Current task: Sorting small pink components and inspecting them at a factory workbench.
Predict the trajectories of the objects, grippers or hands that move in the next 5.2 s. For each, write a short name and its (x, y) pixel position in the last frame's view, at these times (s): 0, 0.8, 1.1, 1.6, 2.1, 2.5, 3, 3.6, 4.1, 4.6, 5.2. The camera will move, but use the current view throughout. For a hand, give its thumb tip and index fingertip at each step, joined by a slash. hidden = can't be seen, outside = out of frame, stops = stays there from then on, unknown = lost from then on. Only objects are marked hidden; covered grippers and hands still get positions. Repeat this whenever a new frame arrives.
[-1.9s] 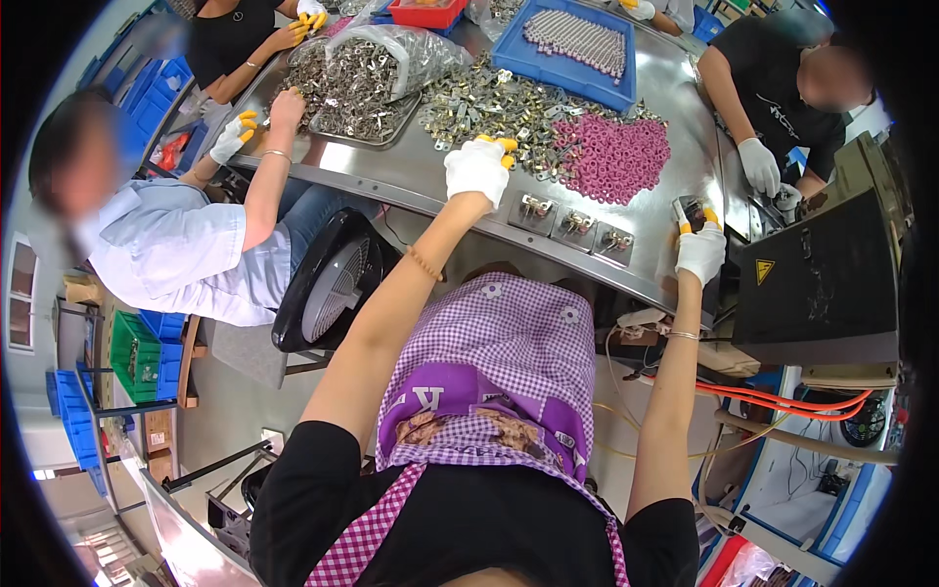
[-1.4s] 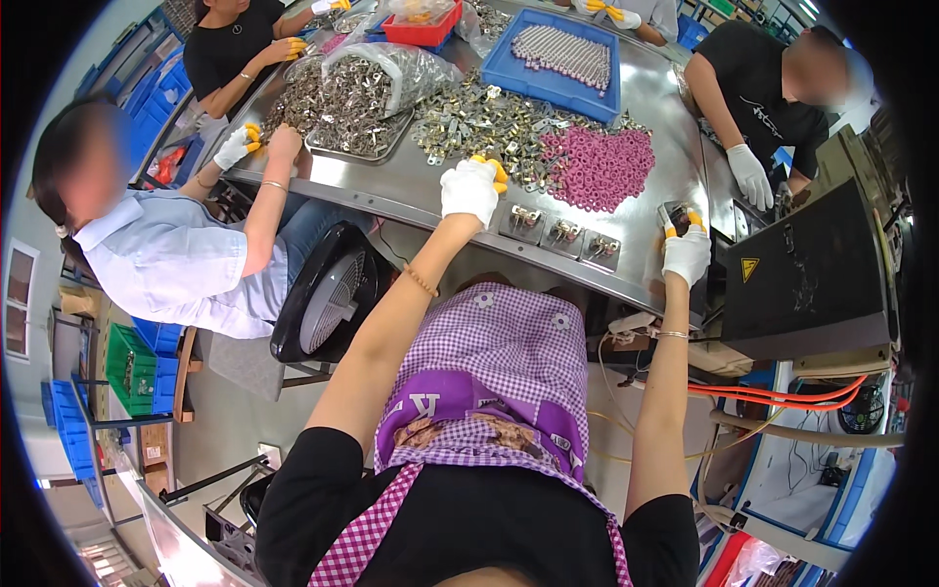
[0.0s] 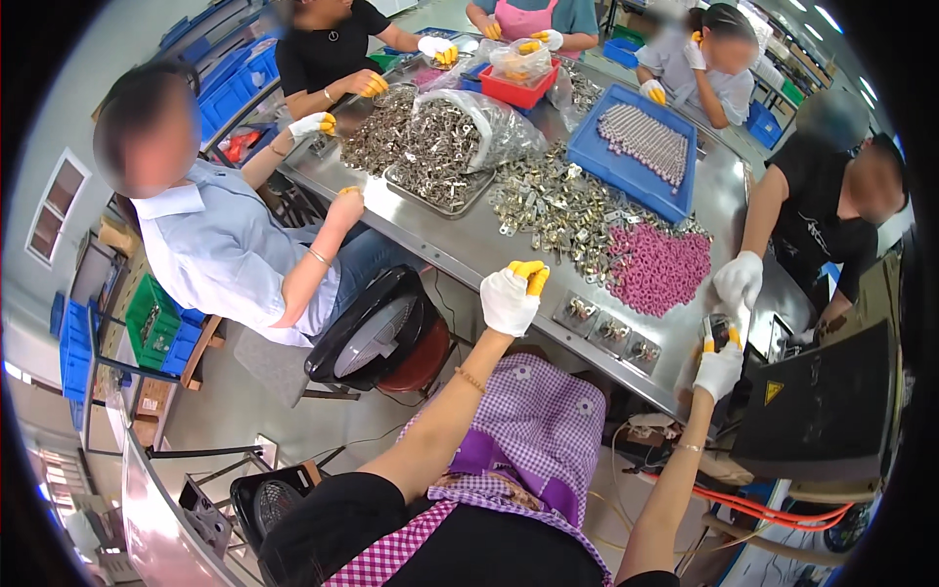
metal assembly jig block: (643, 352) (643, 352) (643, 352) (643, 352) (643, 352) (643, 352) (650, 353) (682, 343) (716, 324) (716, 327) hidden
left hand: (540, 276)/(537, 268) (543, 276)/(541, 267) (541, 274)/(538, 267) (542, 268)/(539, 262) (542, 266)/(536, 256) (599, 280)/(595, 269) (647, 336)/(642, 327) (597, 284)/(592, 269) (567, 257)/(564, 247) (562, 285)/(561, 278) (563, 292)/(565, 282)
right hand: (711, 341)/(728, 335) (720, 338)/(738, 334) (721, 328)/(735, 326) (701, 296)/(703, 288) (683, 336)/(687, 331) (654, 352)/(659, 341) (644, 356)/(653, 337) (673, 357)/(688, 338) (711, 332)/(728, 326) (710, 334)/(725, 329) (667, 322)/(676, 317)

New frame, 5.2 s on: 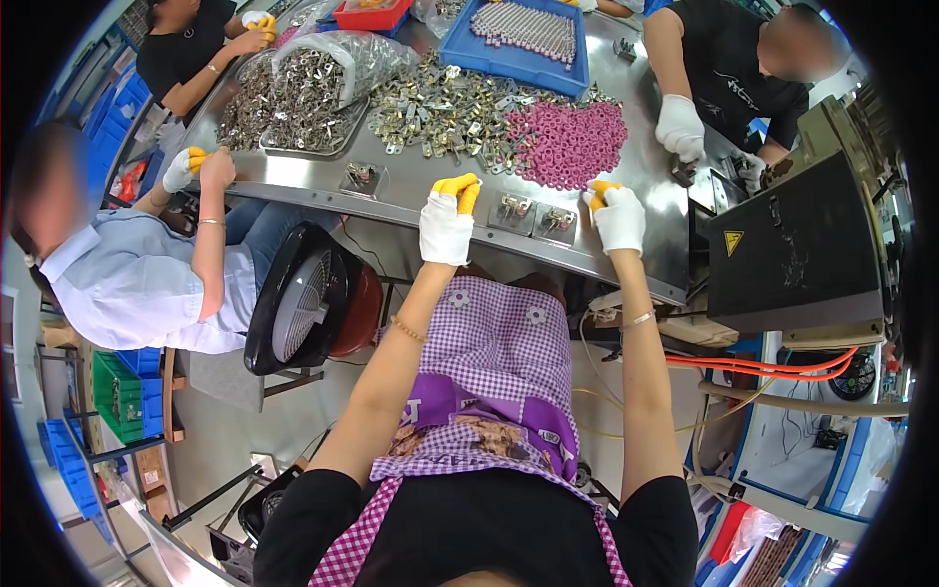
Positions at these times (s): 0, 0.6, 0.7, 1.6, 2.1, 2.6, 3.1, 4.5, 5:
metal assembly jig block: (555, 223) (555, 223) (555, 223) (573, 236) (645, 196) (654, 187) hidden hidden hidden
left hand: (471, 193)/(470, 182) (473, 196)/(472, 184) (471, 194)/(470, 184) (544, 206)/(540, 194) (491, 205)/(486, 193) (483, 169)/(476, 163) (474, 204)/(472, 196) (483, 199)/(475, 185) (478, 199)/(471, 183)
right hand: (596, 196)/(604, 189) (584, 211)/(588, 201) (574, 224)/(576, 213) (561, 236)/(568, 212) (638, 210)/(650, 196) (648, 197)/(664, 187) (629, 177)/(644, 170) (504, 156)/(510, 151) (551, 183)/(556, 180)

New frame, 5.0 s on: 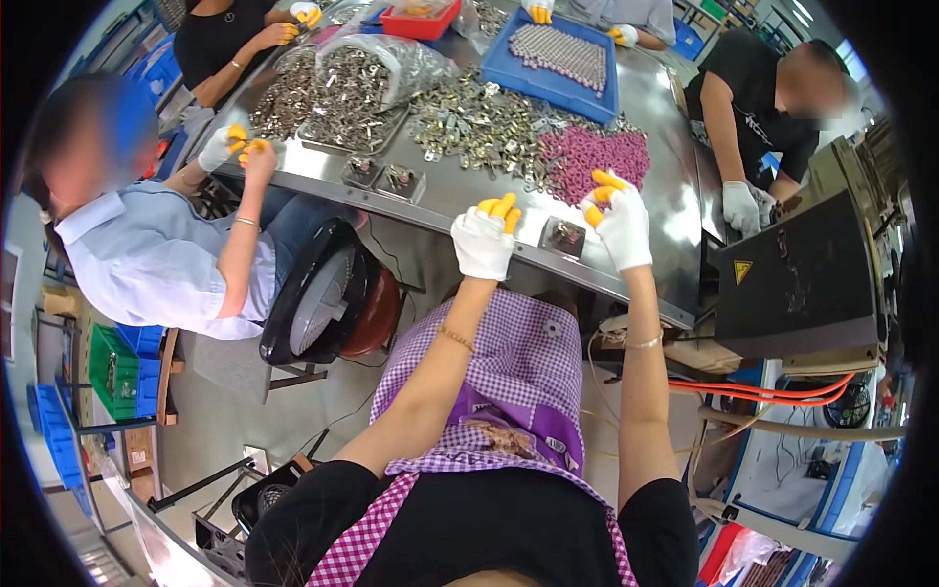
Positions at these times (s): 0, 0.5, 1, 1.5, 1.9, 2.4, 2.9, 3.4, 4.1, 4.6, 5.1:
metal assembly jig block: (562, 238) (562, 238) (562, 238) (562, 238) (579, 243) (577, 251) (674, 231) (674, 225) hidden hidden hidden
metal assembly jig block: (399, 182) (399, 182) (399, 182) (399, 182) (399, 182) (399, 182) (399, 182) (482, 207) (578, 244) stops
metal assembly jig block: (361, 172) (361, 172) (361, 172) (361, 172) (361, 172) (361, 172) (369, 169) (448, 192) (583, 244) stops
left hand: (511, 214)/(507, 199) (518, 225)/(515, 205) (550, 258)/(545, 229) (560, 221)/(555, 218) (565, 230)/(555, 224) (565, 225)/(553, 212) (369, 155)/(352, 150) (417, 173)/(403, 170) (463, 170)/(452, 162) (515, 206)/(508, 190) (564, 231)/(562, 224)
right hand: (583, 207)/(587, 204) (578, 243)/(577, 236) (573, 246)/(571, 232) (572, 246)/(574, 228) (572, 248)/(574, 235) (576, 265)/(578, 233) (666, 249)/(680, 234) (667, 236)/(681, 226) (602, 216)/(604, 208) (592, 247)/(592, 238) (587, 249)/(586, 238)

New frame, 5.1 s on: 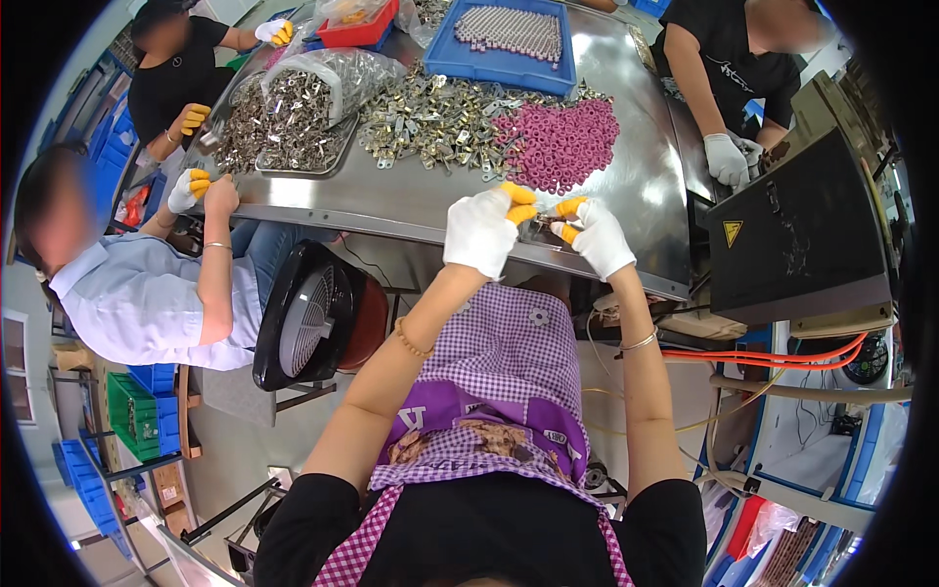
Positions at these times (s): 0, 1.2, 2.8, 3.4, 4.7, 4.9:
metal assembly jig block: (546, 229) (643, 182) (650, 185) (644, 177) hidden hidden
left hand: (524, 216)/(521, 209) (476, 188)/(475, 171) (486, 203)/(481, 194) stops
right hand: (556, 230)/(553, 218) (643, 192)/(659, 182) (643, 190)/(656, 177) (645, 189)/(658, 179) (582, 204)/(583, 197) (583, 202)/(584, 196)

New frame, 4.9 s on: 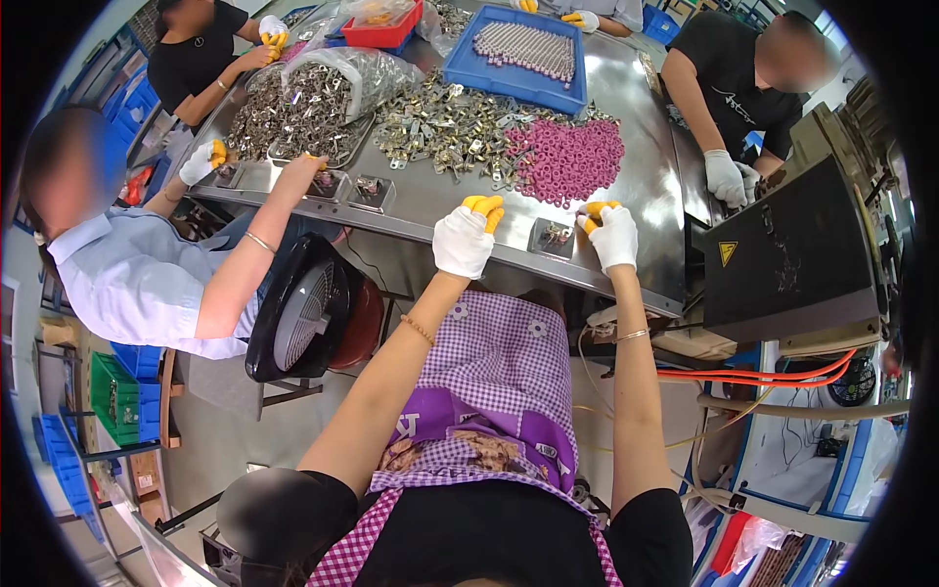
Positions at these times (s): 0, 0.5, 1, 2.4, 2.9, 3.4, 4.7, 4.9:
metal assembly jig block: (553, 238) (553, 238) (560, 239) (651, 211) hidden hidden hidden hidden
metal assembly jig block: (370, 192) (370, 192) (370, 192) (484, 219) (547, 237) (547, 237) (562, 242) (613, 222)
metal assembly jig block: (327, 185) (327, 185) (327, 185) (440, 211) (505, 225) stops
left hand: (493, 215)/(495, 203) (496, 213)/(493, 202) (550, 226)/(542, 222) (413, 187)/(406, 191) (454, 174)/(445, 169) (456, 178)/(448, 175) (520, 211)/(514, 198) (476, 216)/(473, 206)
right hand: (587, 219)/(588, 213) (566, 246)/(567, 232) (562, 249)/(564, 229) (644, 219)/(659, 208) (595, 205)/(601, 198) (580, 226)/(583, 216) (570, 255)/(574, 228) (612, 242)/(621, 221)

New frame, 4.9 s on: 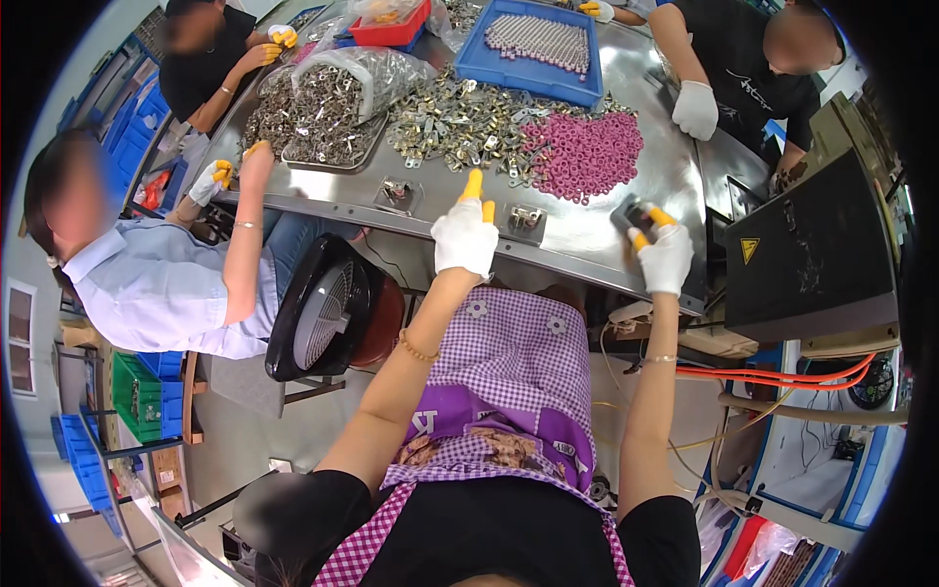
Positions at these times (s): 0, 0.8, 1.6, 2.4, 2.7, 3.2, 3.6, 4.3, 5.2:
metal assembly jig block: (634, 219) (680, 198) hidden hidden hidden hidden hidden hidden hidden
metal assembly jig block: (524, 222) (524, 222) (524, 222) (581, 245) (579, 245) (666, 201) (666, 199) (681, 190) hidden
metal assembly jig block: (396, 195) (396, 195) (396, 195) (396, 195) (396, 195) (420, 200) (563, 236) stops
left hand: (494, 214)/(491, 203) (494, 187)/(488, 178) (512, 216)/(509, 201) (569, 227)/(555, 221) (552, 214)/(536, 199) (399, 164)/(393, 176) (493, 189)/(482, 182) (437, 164)/(433, 161) (512, 223)/(507, 214)
right hand: (633, 239)/(642, 218) (672, 205)/(687, 204) (597, 215)/(602, 211) (583, 246)/(585, 221) (591, 250)/(590, 227) (663, 209)/(678, 199) (663, 208)/(680, 199) (662, 198)/(677, 195) (588, 236)/(592, 222)

